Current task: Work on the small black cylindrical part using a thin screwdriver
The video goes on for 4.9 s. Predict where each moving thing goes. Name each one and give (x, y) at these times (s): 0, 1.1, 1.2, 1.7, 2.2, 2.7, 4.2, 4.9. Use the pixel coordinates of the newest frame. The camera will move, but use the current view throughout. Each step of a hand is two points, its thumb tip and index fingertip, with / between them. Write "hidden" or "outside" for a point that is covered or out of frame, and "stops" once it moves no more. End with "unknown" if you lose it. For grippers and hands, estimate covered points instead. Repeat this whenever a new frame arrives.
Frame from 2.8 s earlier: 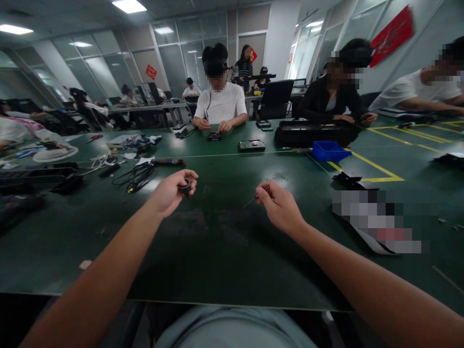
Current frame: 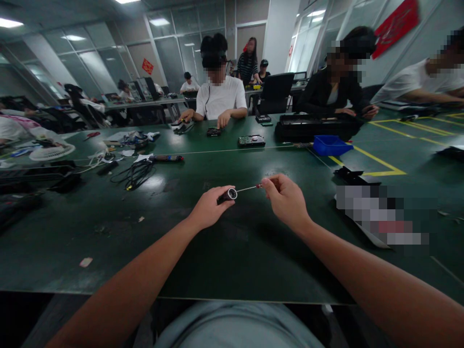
right hand: (263, 179)/(261, 186) (258, 187)/(257, 190) (259, 188)/(255, 191) (259, 188)/(253, 188) (259, 186)/(254, 188) (267, 174)/(262, 182) (260, 185)/(256, 185) (261, 184)/(258, 181)

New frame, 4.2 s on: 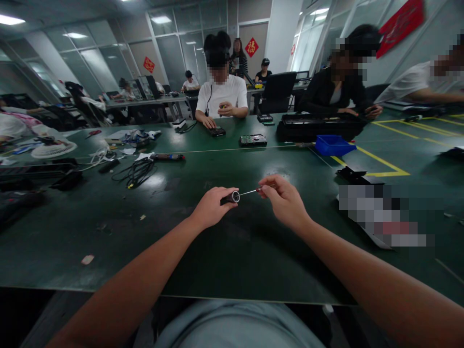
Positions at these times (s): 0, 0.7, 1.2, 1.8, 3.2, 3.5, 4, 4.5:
thin red-handled screwdriver: (258, 190) (259, 190) (263, 187) (260, 186) (260, 188) (261, 187) (268, 183) (269, 183)
black cylindrical part: (231, 198) (231, 196) (234, 194) (234, 197) (234, 199) (233, 194) (232, 193) (241, 203)
small round metal insert: hidden hidden hidden hidden (240, 199) (247, 208) (247, 208) hidden
left hand: (235, 204)/(240, 190) (235, 203)/(239, 190) (239, 200)/(244, 188) (239, 203)/(242, 188) (240, 205)/(242, 192) (238, 201)/(239, 190) (244, 193)/(244, 194) (250, 209)/(247, 205)
right hand: (263, 185)/(259, 185) (264, 183)/(261, 180) (270, 175)/(268, 182) (267, 179)/(264, 181) (264, 184)/(261, 185) (266, 184)/(263, 185) (276, 178)/(270, 179) (275, 178)/(271, 180)

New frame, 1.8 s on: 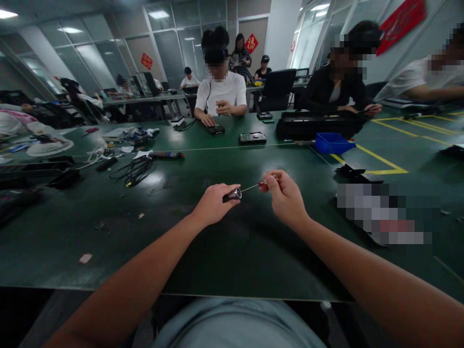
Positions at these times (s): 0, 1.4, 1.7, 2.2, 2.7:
black cylindrical part: (233, 195) (233, 197) (232, 193) (231, 191) (240, 201)
small round metal insert: hidden (239, 197) (247, 206) (247, 206) hidden
left hand: (238, 201)/(241, 186) (239, 203)/(241, 190) (237, 199)/(238, 188) (243, 191)/(243, 192) (250, 207)/(246, 203)

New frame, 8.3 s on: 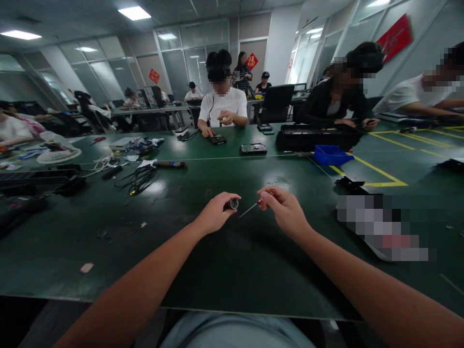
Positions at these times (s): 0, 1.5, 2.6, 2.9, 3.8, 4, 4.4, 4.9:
right hand: (261, 194)/(258, 196) (260, 195)/(254, 199) (261, 200)/(255, 195) (263, 194)/(258, 194) (269, 187)/(264, 191) (267, 189)/(263, 192) (257, 201)/(258, 199) (262, 198)/(254, 202)

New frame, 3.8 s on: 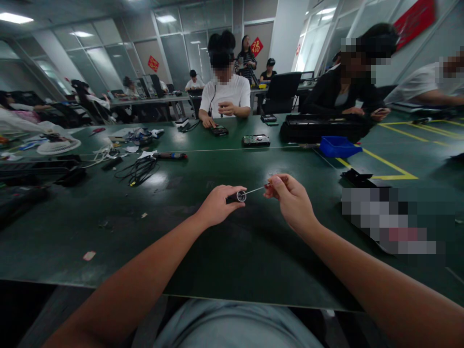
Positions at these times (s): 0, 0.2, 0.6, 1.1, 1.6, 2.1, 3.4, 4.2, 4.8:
thin red-handled screwdriver: (265, 187) (264, 187) (259, 193) (259, 194) (258, 192) (262, 187) (266, 186) (263, 190) (262, 190)
small round metal insert: hidden hidden hidden hidden hidden hidden (242, 197) (246, 207) hidden
left hand: (244, 204)/(248, 190) (243, 203)/(247, 190) (243, 204)/(247, 191) (242, 204)/(247, 192) (241, 202)/(244, 189) (242, 205)/(248, 192) (243, 204)/(247, 190) (238, 199)/(240, 189) (243, 205)/(245, 200)
right hand: (273, 177)/(268, 181) (271, 179)/(266, 183) (260, 192)/(261, 190) (265, 188)/(257, 193) (263, 192)/(260, 188) (271, 178)/(266, 182) (274, 178)/(269, 181) (266, 184)/(263, 187) (265, 184)/(262, 187)

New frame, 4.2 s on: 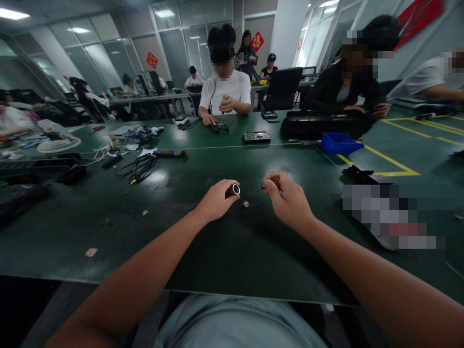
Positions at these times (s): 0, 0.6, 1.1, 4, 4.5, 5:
black cylindrical part: (233, 190) (238, 199) (236, 199) hidden hidden hidden
left hand: (238, 196)/(240, 186) (243, 202)/(245, 197) (245, 204)/(242, 200) unknown

